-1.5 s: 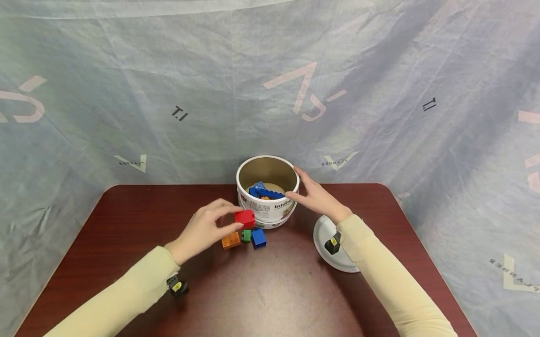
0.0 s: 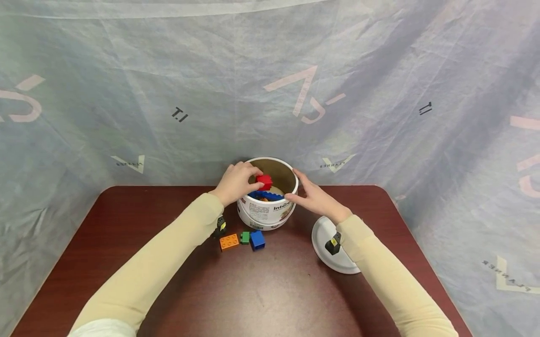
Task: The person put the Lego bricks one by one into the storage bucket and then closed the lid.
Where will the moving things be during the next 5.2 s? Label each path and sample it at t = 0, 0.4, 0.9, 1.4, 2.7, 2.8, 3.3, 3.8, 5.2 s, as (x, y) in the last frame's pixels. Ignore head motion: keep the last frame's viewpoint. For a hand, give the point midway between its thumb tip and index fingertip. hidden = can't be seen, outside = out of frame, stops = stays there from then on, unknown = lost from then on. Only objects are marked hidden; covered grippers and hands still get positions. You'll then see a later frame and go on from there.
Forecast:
red Lego brick: (264, 182) (249, 192) (249, 192) (249, 192) (249, 192) (249, 192) (249, 192) (249, 192) hidden
orange Lego brick: (229, 242) (229, 242) (229, 242) (229, 242) (229, 242) (229, 242) (227, 241) (224, 229) (249, 179)
left hand: (264, 181) (260, 180) (252, 179) (239, 194) (229, 242) (229, 242) (226, 244) (223, 232) (247, 182)

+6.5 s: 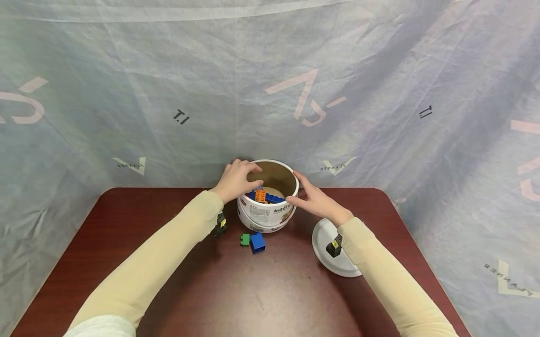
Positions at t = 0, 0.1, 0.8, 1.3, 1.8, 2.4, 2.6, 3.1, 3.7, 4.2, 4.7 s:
blue square Lego brick: (257, 242) (257, 242) (257, 242) (257, 242) (257, 242) (257, 242) (258, 241) (257, 242) (260, 246) (266, 240) (262, 217)
left hand: (263, 177) (262, 178) (258, 196) (252, 221) (253, 238) (259, 241) (259, 242) (259, 243) (261, 246) (265, 240) (261, 217)

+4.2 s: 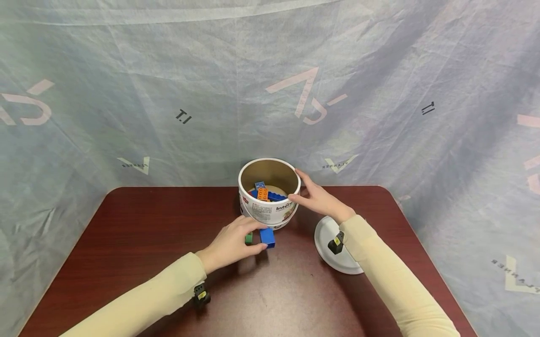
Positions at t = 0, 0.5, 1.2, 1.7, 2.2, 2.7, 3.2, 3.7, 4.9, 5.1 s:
blue square Lego brick: (267, 238) (263, 215) (265, 179) (269, 174) (270, 174) (277, 189) stops
left hand: (267, 238) (263, 215) (265, 178) (269, 173) (272, 174) (269, 172) (266, 175) (263, 188) (250, 239) (249, 239)

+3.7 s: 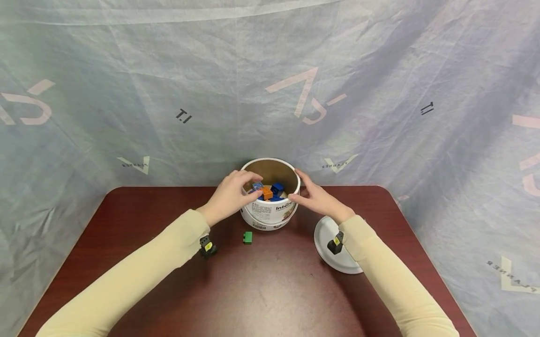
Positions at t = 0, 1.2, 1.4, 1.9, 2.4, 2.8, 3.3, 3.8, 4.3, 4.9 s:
small green Lego brick: (248, 238) (248, 238) (248, 238) (248, 238) (247, 239) (254, 233) (258, 214) (260, 186) (263, 175) (271, 198)
left hand: (263, 188) (250, 239) (249, 239) (250, 239) (249, 240) (256, 236) (259, 216) (261, 188) (265, 176) (271, 178)

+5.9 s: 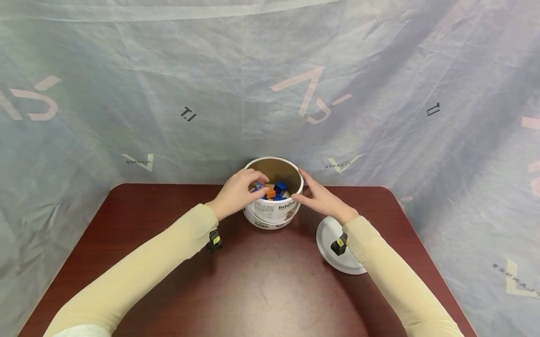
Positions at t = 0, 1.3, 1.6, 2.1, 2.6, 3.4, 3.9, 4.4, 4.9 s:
white round bucket lid: (345, 245) (345, 245) (345, 245) (345, 245) (346, 243) (345, 243) (342, 240) (344, 228) (342, 211)
left hand: (269, 188) (307, 241) (308, 242) (315, 246) (317, 244) (315, 245) (314, 243) (316, 230) (313, 212)
right hand: (296, 182) (356, 222) (369, 229) (373, 236) (373, 238) (373, 237) (370, 233) (373, 219) (373, 202)

